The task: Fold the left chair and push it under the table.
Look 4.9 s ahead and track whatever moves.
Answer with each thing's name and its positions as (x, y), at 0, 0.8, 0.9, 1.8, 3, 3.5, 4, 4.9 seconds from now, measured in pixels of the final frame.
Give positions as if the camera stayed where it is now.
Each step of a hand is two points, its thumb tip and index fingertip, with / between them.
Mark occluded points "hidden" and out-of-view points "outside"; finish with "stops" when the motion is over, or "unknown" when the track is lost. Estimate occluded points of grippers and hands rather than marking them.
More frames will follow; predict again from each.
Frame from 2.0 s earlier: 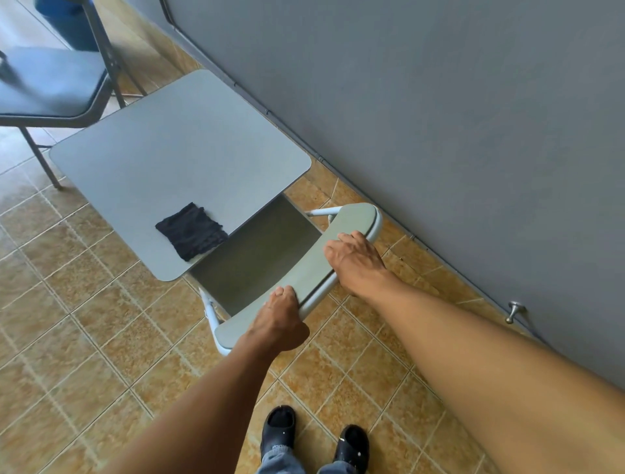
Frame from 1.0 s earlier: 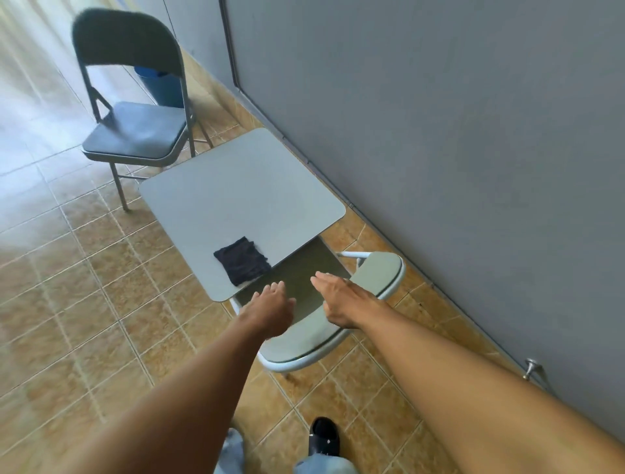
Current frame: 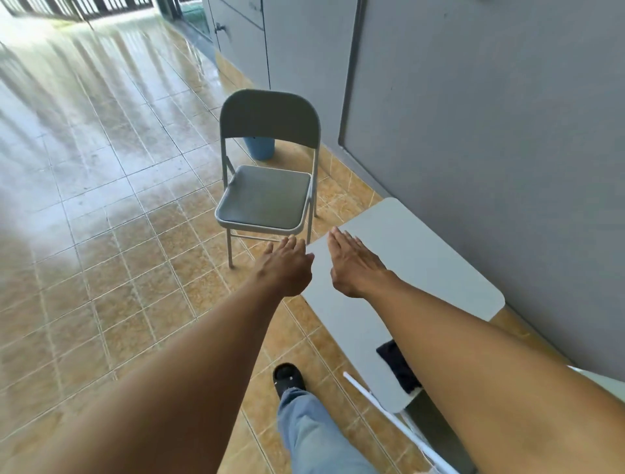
grey padded folding chair: (268, 181) (268, 181) (268, 181) (268, 181) (266, 169) (286, 177) (291, 185) (302, 181)
left hand: (310, 252)/(301, 234) (187, 144)/(188, 137) (173, 136)/(176, 129) (200, 76)/(209, 74) (288, 104)/(292, 109) (287, 105)/(294, 112) (279, 122)/(290, 129) (302, 130)/(310, 144)
right hand: (337, 261)/(332, 227) (211, 161)/(217, 144) (195, 152)/(204, 136) (213, 92)/(232, 89) (251, 90)/(269, 105) (255, 115)/(279, 115) (253, 127)/(274, 136) (265, 137)/(287, 145)

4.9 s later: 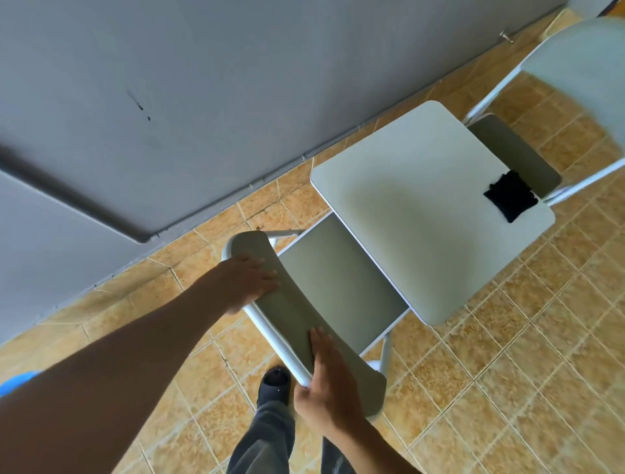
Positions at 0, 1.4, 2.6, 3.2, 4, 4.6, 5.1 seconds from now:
grey padded folding chair: (317, 298) (329, 289) (331, 280) (496, 187) stops
left hand: (243, 292)/(279, 276) (268, 275)/(302, 262) (270, 266)/(301, 251) (441, 246)/(434, 221) outside outside outside
right hand: (297, 375)/(315, 321) (317, 354)/(333, 303) (311, 340)/(329, 291) (479, 267)/(481, 238) outside outside outside

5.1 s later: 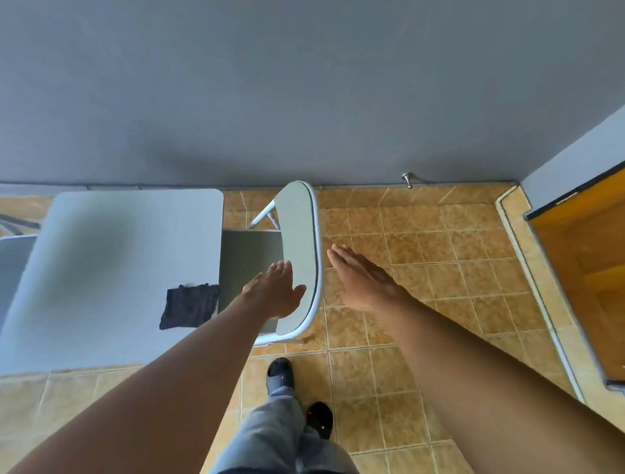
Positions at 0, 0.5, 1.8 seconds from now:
grey padded folding chair: (269, 262) (269, 262) (266, 281)
left hand: (305, 283)/(288, 257) (309, 269)/(276, 250) (315, 282)/(284, 276)
right hand: (357, 280)/(332, 238) (323, 245)/(293, 223) (295, 226)/(273, 228)

